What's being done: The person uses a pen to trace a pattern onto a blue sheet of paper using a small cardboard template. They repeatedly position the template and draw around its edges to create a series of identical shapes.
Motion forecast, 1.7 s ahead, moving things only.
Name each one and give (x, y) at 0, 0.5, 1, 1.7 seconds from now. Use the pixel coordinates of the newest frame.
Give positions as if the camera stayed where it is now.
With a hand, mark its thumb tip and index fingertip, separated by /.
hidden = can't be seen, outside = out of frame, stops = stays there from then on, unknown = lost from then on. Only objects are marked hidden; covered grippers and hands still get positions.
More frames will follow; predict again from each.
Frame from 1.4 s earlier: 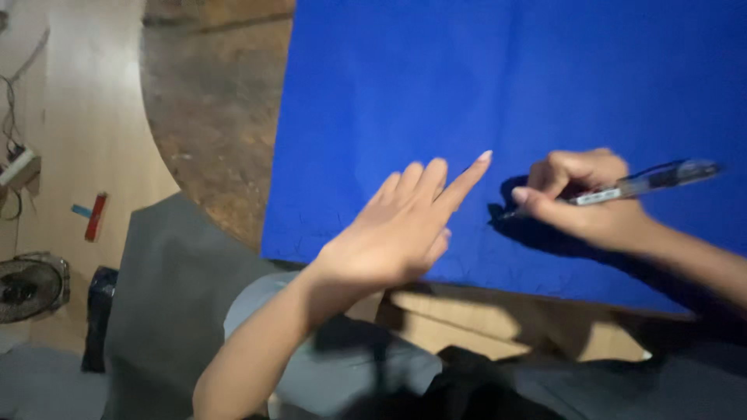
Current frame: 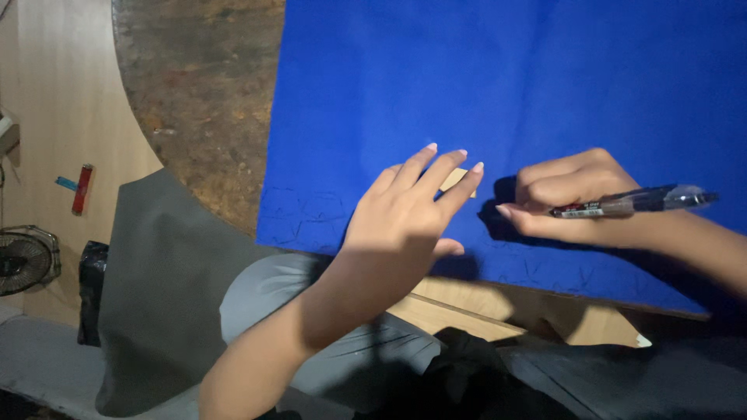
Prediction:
black and clear pen: (624, 205) (634, 209) (635, 218) (648, 165)
small tan cardboard template: (456, 182) (455, 184) (456, 184) (460, 204)
left hand: (452, 252)/(477, 172) (448, 255)/(469, 168) (450, 252)/(470, 169) (473, 254)/(515, 230)
right hand: (499, 215)/(556, 219) (508, 210)/(575, 214) (508, 216)/(573, 218) (563, 134)/(593, 155)

